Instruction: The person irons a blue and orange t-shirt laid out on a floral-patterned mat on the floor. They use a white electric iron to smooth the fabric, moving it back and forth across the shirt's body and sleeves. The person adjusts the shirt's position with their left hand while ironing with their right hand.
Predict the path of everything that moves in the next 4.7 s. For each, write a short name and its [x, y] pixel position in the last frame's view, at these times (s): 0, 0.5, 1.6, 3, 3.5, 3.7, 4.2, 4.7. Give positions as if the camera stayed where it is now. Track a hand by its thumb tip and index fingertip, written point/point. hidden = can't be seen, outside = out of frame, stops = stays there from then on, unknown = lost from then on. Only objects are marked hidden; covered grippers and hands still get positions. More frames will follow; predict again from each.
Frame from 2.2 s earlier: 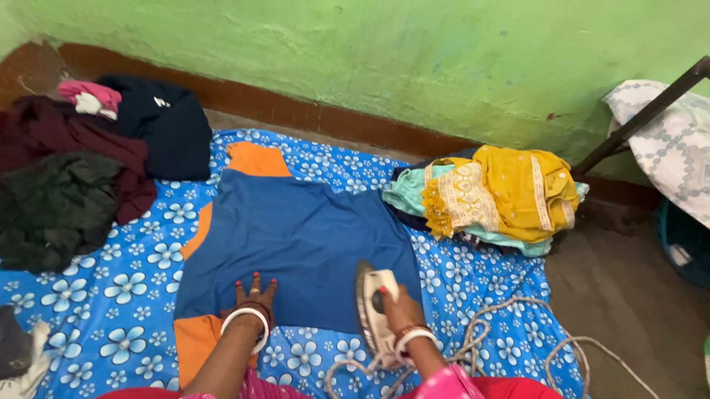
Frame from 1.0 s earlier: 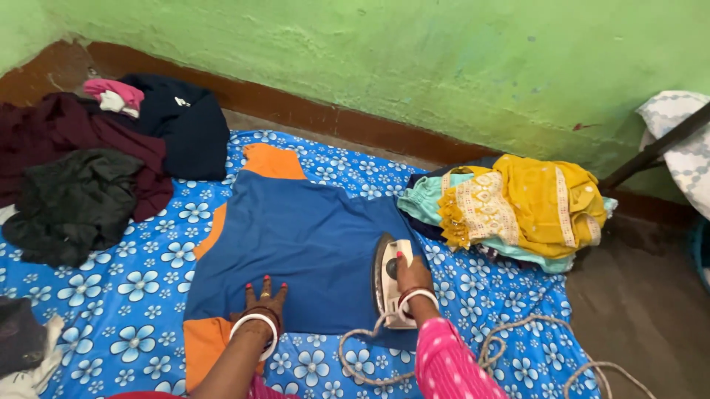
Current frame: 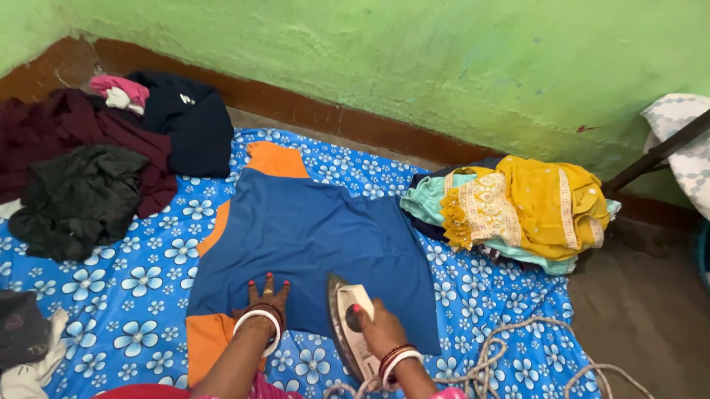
white electric iron: [354, 330] [337, 284] [292, 247] [371, 260] [398, 294] [406, 265] [420, 301] [438, 309]
left hand: [279, 328]/[287, 280] [272, 329]/[281, 281] [274, 322]/[273, 297] [283, 320]/[286, 279] [287, 321]/[288, 279] [284, 320]/[286, 278] [288, 320]/[288, 279] [290, 314]/[290, 273]
right hand: [360, 306]/[370, 306] [340, 261]/[352, 262] [292, 223]/[306, 224] [376, 234]/[388, 240] [406, 270]/[419, 277] [414, 238]/[426, 245] [429, 278]/[442, 283] [448, 284]/[460, 293]

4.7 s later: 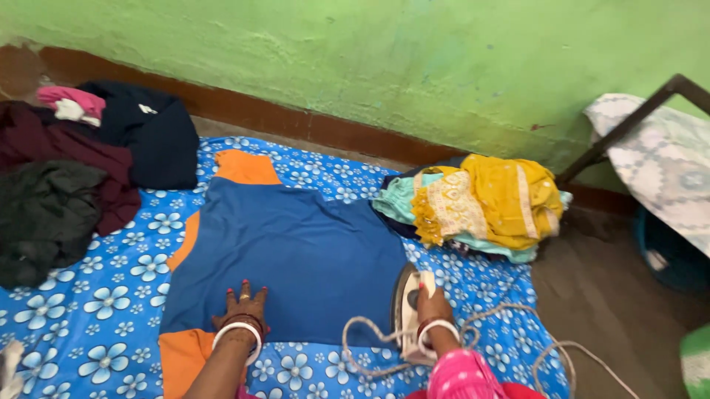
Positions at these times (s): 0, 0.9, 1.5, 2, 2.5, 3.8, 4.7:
white electric iron: [414, 311] [398, 308] [391, 273] [395, 278] [423, 331] [452, 295] [256, 323]
blue and orange t-shirt: [282, 265] [282, 265] [282, 265] [282, 265] [282, 265] [332, 307] [310, 293]
left hand: [267, 331]/[264, 288] [268, 334]/[265, 293] [263, 334]/[261, 291] [265, 333]/[263, 291] [293, 331]/[299, 300] [310, 360]/[309, 347] [219, 361]/[214, 347]
right hand: [422, 286]/[434, 294] [404, 282]/[415, 285] [396, 249]/[403, 253] [400, 254]/[411, 260] [429, 293]/[427, 306] [472, 287]/[465, 288] [255, 303]/[263, 295]

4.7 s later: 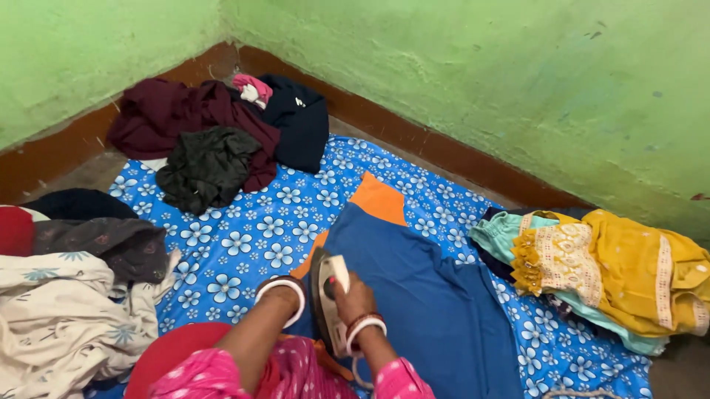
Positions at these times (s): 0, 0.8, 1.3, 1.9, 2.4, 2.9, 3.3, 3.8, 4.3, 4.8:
white electric iron: [331, 299] [344, 254] [355, 289] [352, 239] [377, 274] [405, 305] [416, 265] [426, 332] [436, 294] [392, 346]
left hand: [293, 318]/[292, 306] [293, 316]/[292, 301] [294, 303]/[291, 281] [300, 307]/[314, 273] [297, 304]/[313, 273] [292, 311]/[315, 272] [291, 312]/[313, 272] [294, 312]/[316, 274] [294, 310]/[315, 271] [302, 311]/[314, 269]
right hand: [335, 281]/[343, 278] [348, 234]/[360, 238] [358, 270]/[369, 274] [354, 216]/[367, 219] [382, 254]/[396, 258] [410, 281]/[425, 285] [422, 243]/[436, 248] [437, 312]/[447, 322] [442, 272]/[453, 281] [397, 335]/[403, 319]

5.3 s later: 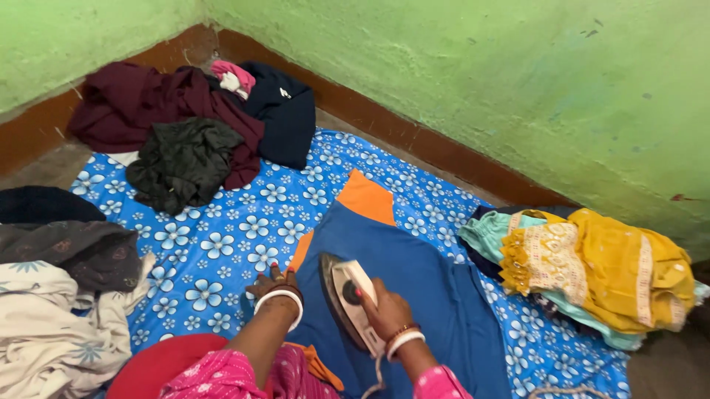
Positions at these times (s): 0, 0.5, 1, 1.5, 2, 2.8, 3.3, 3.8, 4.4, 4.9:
white electric iron: [351, 301] [334, 261] [339, 244] [344, 313] [333, 317] [370, 292] [416, 356] [445, 327] [452, 325] [384, 296]
blue and orange t-shirt: [388, 305] [388, 305] [388, 305] [388, 305] [388, 305] [388, 305] [391, 323] [383, 311] [375, 330] [377, 327]
left hand: [292, 322]/[288, 267] [293, 314]/[288, 269] [290, 312]/[286, 268] [288, 304]/[285, 272] [291, 278]/[285, 264] [286, 291]/[293, 278] [283, 305]/[285, 301] [379, 377]/[396, 341] [387, 389]/[405, 389] [336, 260]/[327, 252]
right hand: [361, 292]/[370, 289] [341, 248]/[355, 248] [344, 228]/[356, 229] [349, 300]/[361, 300] [340, 309]/[347, 298] [376, 279]/[386, 278] [429, 344]/[433, 350] [459, 328]/[457, 332] [463, 323]/[463, 324] [393, 286]/[397, 284]

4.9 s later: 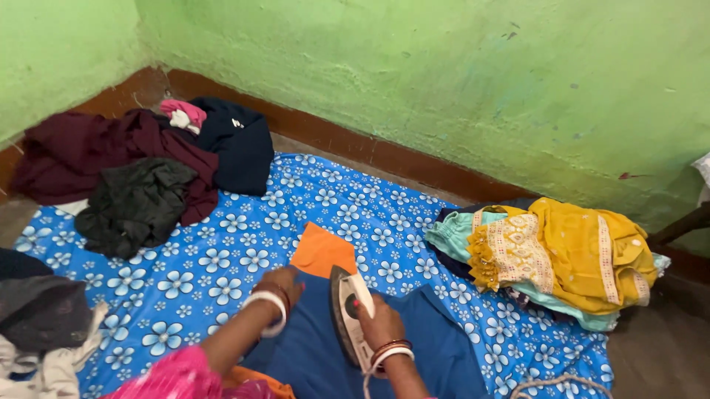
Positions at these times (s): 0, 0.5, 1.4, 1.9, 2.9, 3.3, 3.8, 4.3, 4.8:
white electric iron: [354, 316] [344, 302] [341, 300] [341, 299] [345, 309] [335, 294] [337, 259] [316, 246] [304, 279]
blue and orange t-shirt: [349, 349] [340, 339] [336, 338] stops
left hand: [302, 286]/[293, 279] [319, 232]/[308, 229] [315, 215]/[320, 208] [328, 220]/[328, 209] [262, 305]/[258, 280] [289, 365]/[296, 330] [282, 342]/[285, 328] stops
right hand: [361, 304]/[367, 301] [349, 295]/[358, 289] [347, 295]/[356, 288] [348, 294]/[357, 290] [348, 293]/[355, 291] [338, 280]/[351, 281] [337, 240]/[353, 241] [316, 228]/[330, 232] [306, 265]/[316, 267]

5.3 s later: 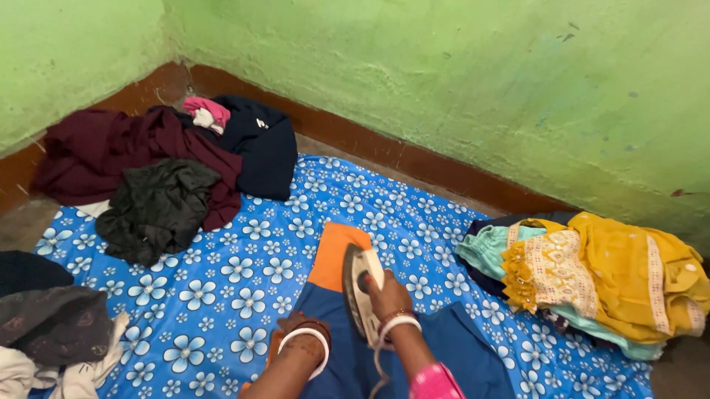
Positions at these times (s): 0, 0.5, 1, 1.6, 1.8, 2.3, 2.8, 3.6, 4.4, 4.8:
white electric iron: [365, 293] [367, 252] [380, 305] [379, 304] [374, 280] [359, 304] [353, 282] [419, 366] [420, 377] [414, 376]
left hand: [313, 353]/[315, 338] [312, 346]/[313, 331] [318, 338]/[319, 320] [320, 333]/[328, 306] [320, 334]/[327, 307] [319, 330]/[327, 308] [321, 337]/[325, 308] [336, 326]/[331, 289] [321, 302]/[307, 290] [266, 280]/[249, 266]
right hand: [368, 279]/[381, 281] [370, 234]/[384, 239] [385, 290]/[399, 293] [382, 289]/[396, 293] [377, 264]/[390, 268] [363, 293]/[373, 292] [355, 270]/[366, 269] [427, 354]/[437, 356] [427, 368]/[438, 371] [422, 370]/[433, 363]

